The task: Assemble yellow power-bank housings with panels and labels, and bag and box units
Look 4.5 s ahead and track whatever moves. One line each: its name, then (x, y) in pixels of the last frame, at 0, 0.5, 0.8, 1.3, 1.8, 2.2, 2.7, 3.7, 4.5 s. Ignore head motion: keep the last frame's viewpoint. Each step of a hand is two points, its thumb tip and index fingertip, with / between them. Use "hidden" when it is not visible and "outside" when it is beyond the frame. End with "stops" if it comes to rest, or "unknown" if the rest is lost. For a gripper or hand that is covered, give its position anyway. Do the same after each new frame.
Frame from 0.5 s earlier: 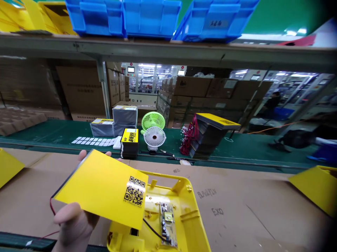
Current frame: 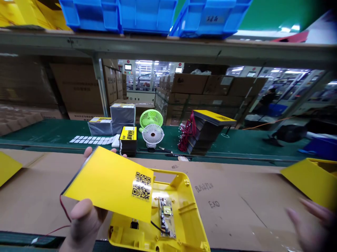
yellow plastic housing: (162, 211) (162, 211) (162, 211) (162, 211) (175, 223) (177, 224) (179, 226) (167, 192) (165, 190)
yellow QR-code panel with wire: (112, 183) (157, 170) (153, 165) (158, 167) (156, 178) (157, 180) (160, 181) (164, 179) (163, 178)
left hand: (68, 195)/(93, 156) (136, 176)/(126, 152) (132, 163)/(134, 164) (136, 166)/(140, 165) (142, 174)/(148, 169) (143, 167)/(144, 173) (137, 176)/(142, 175) (146, 191)/(146, 162) (145, 160)/(143, 162)

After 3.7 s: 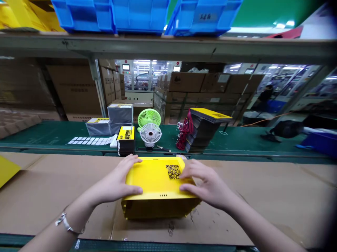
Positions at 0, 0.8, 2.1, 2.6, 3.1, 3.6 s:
yellow plastic housing: (160, 189) (159, 187) (147, 186) stops
yellow QR-code panel with wire: (158, 176) (158, 176) (147, 176) stops
yellow and black printed label: hidden hidden (163, 174) (162, 207) stops
white 3M backing paper: hidden hidden (163, 174) (162, 207) (161, 205) (163, 201)
left hand: (141, 189)/(141, 161) (141, 159)/(140, 161) (132, 151)/(127, 141) (160, 193)/(153, 181) (151, 190)/(178, 183) (149, 193)/(173, 186)
right hand: (180, 186)/(180, 181) (170, 163)/(168, 158) (175, 154)/(172, 155) (158, 182)/(157, 186) (176, 179)/(170, 183) (170, 180)/(165, 171)

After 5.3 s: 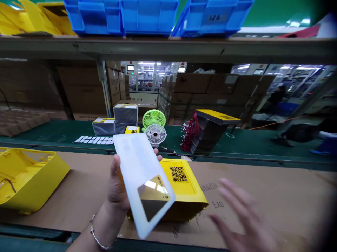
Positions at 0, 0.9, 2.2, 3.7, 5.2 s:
yellow plastic housing: (174, 190) (174, 190) (174, 190) (174, 190) (166, 190)
yellow and black printed label: (143, 182) (169, 178) (165, 174) (162, 175) hidden
left hand: (117, 152)/(146, 144) (146, 191)/(160, 162) (160, 196)/(154, 162) (173, 196)/(163, 161) (137, 194)/(130, 174)
right hand: (206, 217)/(210, 196) (198, 174)/(187, 161) (202, 181)/(201, 164) (160, 178)/(159, 158) (199, 191)/(195, 182)

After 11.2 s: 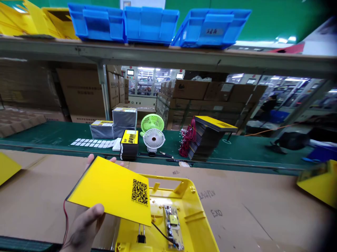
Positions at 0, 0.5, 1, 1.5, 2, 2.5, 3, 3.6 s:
yellow plastic housing: (168, 217) (168, 217) (168, 217) (168, 217) (173, 232) (175, 230) (176, 232) (181, 222)
yellow QR-code panel with wire: (113, 190) (140, 180) (163, 171) (160, 174) (153, 183) (153, 184) (158, 184) (163, 174)

